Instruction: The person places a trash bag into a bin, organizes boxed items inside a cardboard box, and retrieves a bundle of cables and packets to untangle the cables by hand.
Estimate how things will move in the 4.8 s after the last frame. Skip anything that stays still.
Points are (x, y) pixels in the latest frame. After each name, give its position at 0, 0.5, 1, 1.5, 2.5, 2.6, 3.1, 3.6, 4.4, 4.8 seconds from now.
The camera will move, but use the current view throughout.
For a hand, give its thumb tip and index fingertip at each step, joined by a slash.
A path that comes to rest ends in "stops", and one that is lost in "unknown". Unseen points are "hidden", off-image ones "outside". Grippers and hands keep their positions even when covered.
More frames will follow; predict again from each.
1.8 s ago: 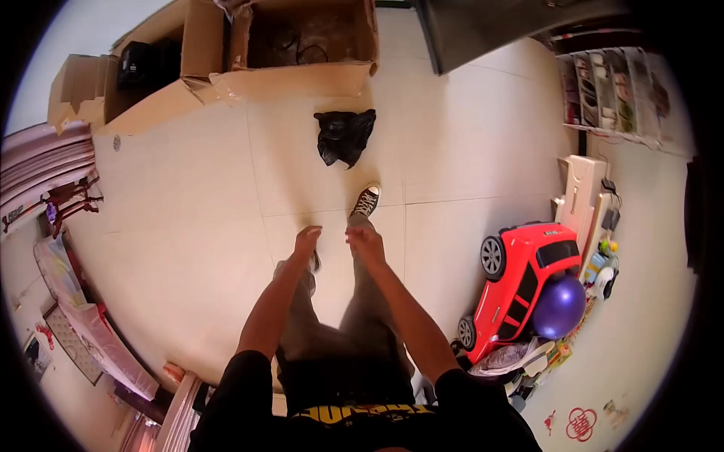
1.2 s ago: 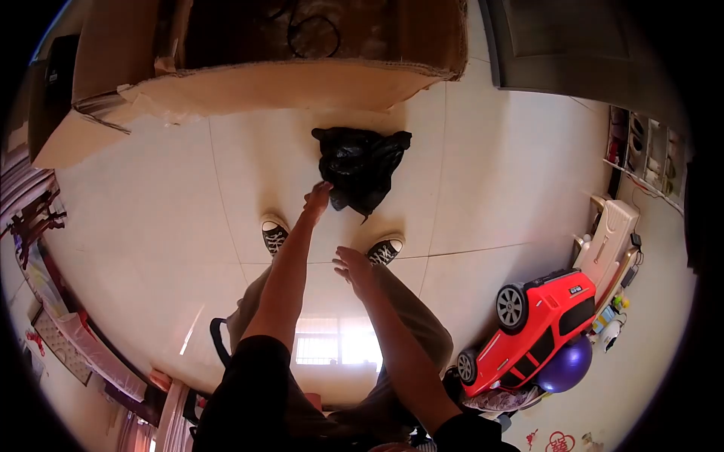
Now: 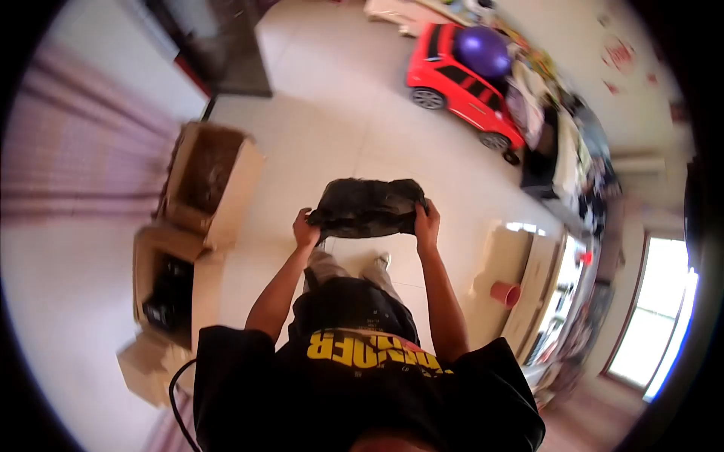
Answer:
black plastic trash bag: (368, 208) (499, 283) (479, 337) (500, 352) (533, 328) (531, 327) (507, 293) (514, 290) (518, 298) (514, 297)
left hand: (320, 220)/(314, 211) (537, 281)/(544, 275) (487, 343)/(489, 340) (535, 352)/(530, 356) (553, 348)/(550, 351) (552, 338)/(550, 338) (536, 303)/(538, 304) (521, 295)/(528, 295) (519, 295)/(529, 288) (510, 300)/(524, 288)
right hand: (418, 210)/(416, 207) (536, 320)/(545, 308) (487, 377)/(490, 371) (504, 356)/(507, 350) (520, 336)/(517, 333) (521, 329)/(519, 327) (513, 300)/(513, 298) (508, 295)/(507, 292) (517, 310)/(517, 307) (508, 314)/(508, 312)

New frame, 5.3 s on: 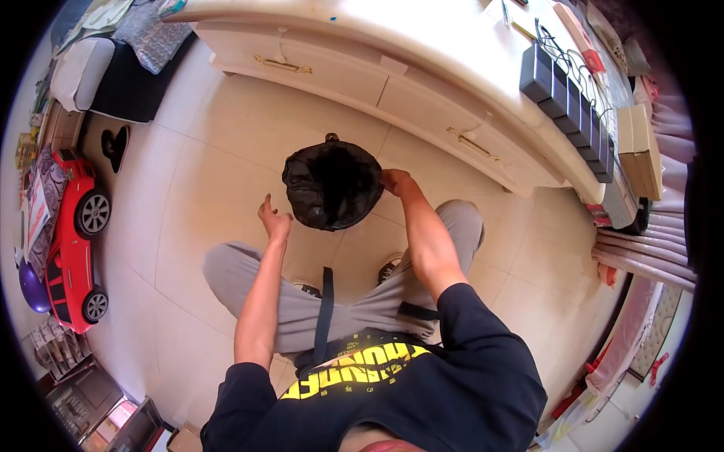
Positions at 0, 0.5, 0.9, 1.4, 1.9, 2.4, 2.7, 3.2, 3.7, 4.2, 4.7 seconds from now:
left hand: (288, 209)/(268, 191) (294, 179)/(287, 171) (306, 188)/(275, 175) (171, 375)/(159, 360) unknown
right hand: (375, 173)/(375, 174) (391, 153)/(399, 157) (378, 186)/(389, 165) (239, 416)/(233, 406) unknown

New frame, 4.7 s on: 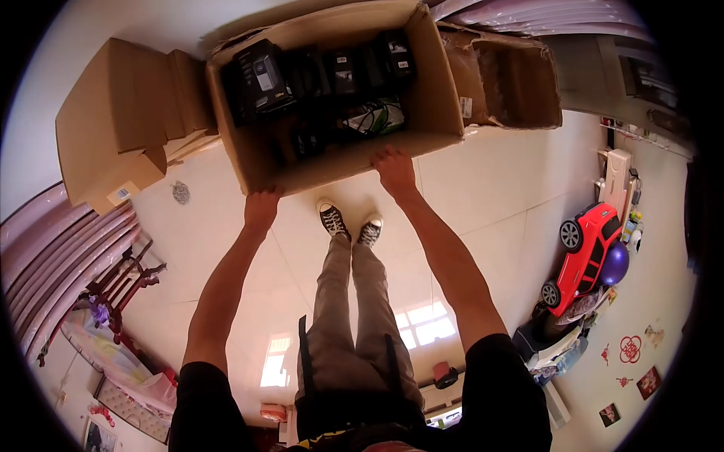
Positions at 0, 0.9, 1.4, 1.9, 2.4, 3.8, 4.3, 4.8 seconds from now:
large open cardboard box: (334, 99) (351, 170) (328, 189) stops
black product box with charger picture: (260, 79) (260, 79) (260, 79) (296, 162) (294, 154) (320, 156) (328, 152) (324, 161)
left hand: (271, 198)/(275, 195) (315, 264)/(315, 252) (300, 206)/(312, 170) (304, 188)/(315, 165) (324, 176)/(322, 161) (317, 168)/(316, 152) (313, 160)/(321, 148) (300, 194)/(297, 184)
right hand: (381, 166)/(378, 164) (384, 239)/(382, 229) (318, 165)/(330, 169) (360, 183)/(363, 181) (401, 198)/(402, 196) (336, 205)/(344, 175) (325, 191)/(343, 155) (318, 193)/(323, 176)

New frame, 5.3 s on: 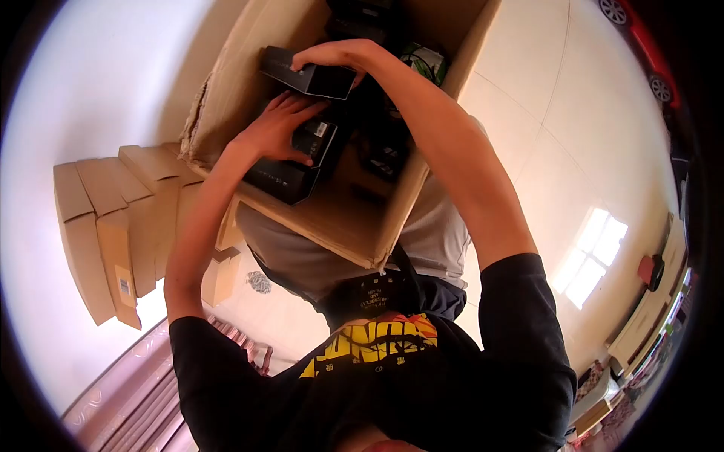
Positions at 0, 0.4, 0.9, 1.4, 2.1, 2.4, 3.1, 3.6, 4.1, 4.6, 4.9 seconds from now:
black product box with charger picture: (308, 75) (310, 77) (308, 72) (306, 86) (276, 108) stops
black product box with barcode: (308, 138) (297, 140) (291, 129) (283, 130) (269, 140) (263, 135) stops
left hand: (309, 152)/(328, 102) (300, 157)/(311, 114) (299, 151)/(309, 103) (300, 173)/(297, 118) (288, 182)/(268, 107) (300, 172)/(300, 100) (289, 167)/(298, 96) (287, 166)/(296, 94) unknown
right hand: (292, 74)/(306, 72) (295, 72)/(308, 73) (293, 63)/(308, 66) (295, 74)/(311, 76) (307, 101)/(278, 92) (308, 95)/(296, 86) (328, 115)/(332, 122) (310, 162)/(318, 161) (319, 176)/(326, 175) (343, 130)/(352, 125) (350, 128)/(356, 122)

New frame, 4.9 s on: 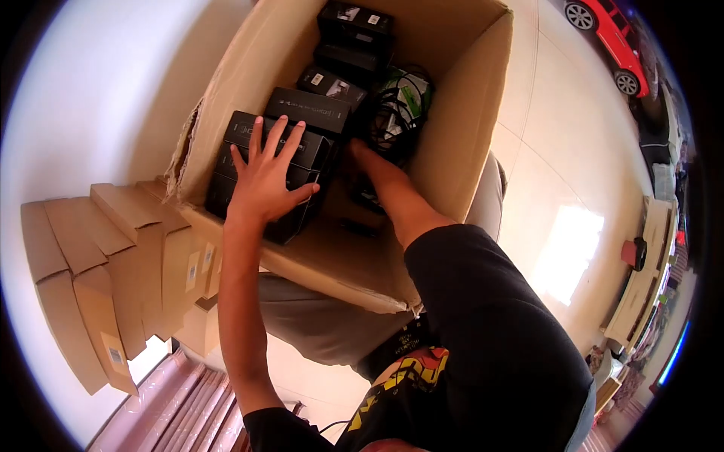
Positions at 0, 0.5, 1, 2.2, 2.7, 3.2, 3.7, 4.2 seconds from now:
black product box with barcode: (331, 87) (331, 87) (325, 82) (282, 89) (295, 107) stops
black product box with barcode: (356, 21) (356, 21) (356, 21) (356, 21) (356, 21) (350, 16) (343, 40) (326, 98)
left hand: (309, 189)/(301, 125) (308, 175)/(300, 124) (292, 158)/(286, 121) (282, 152)/(261, 99) (315, 132)/(293, 79) stops
right hand: (340, 160)/(346, 154) (343, 164)/(348, 158) (341, 125)/(324, 80) (313, 115)/(310, 72) (296, 83)/(298, 88) (361, 24)/(358, 7) (345, 57)/(341, 46) (317, 97)/(315, 89)

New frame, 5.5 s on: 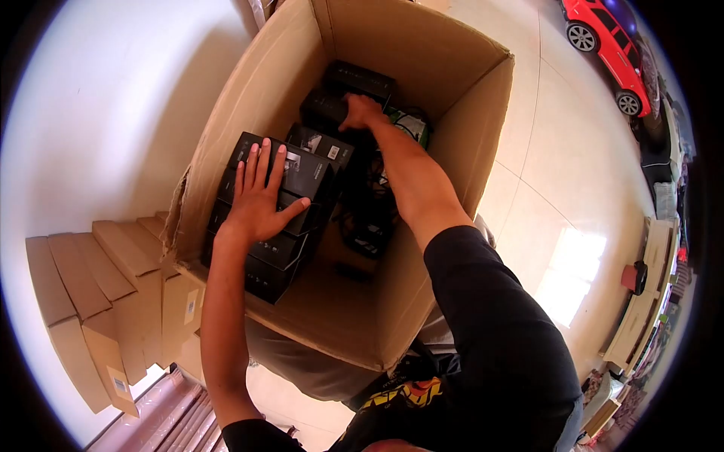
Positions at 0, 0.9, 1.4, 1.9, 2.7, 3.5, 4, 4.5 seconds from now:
black product box with barcode: (283, 165) (283, 165) (281, 167) (274, 142) (329, 74) (340, 96) (341, 97) (334, 100)
left hand: (302, 200)/(280, 146) (304, 202)/(280, 145) (306, 205)/(251, 149) unknown
right hand: (341, 129)/(344, 98) (362, 88)/(376, 79) (271, 186)/(269, 133) (295, 156)/(290, 119) (331, 98)/(344, 69) (332, 111)/(333, 87) (353, 97)/(393, 91) (348, 144)/(352, 132)

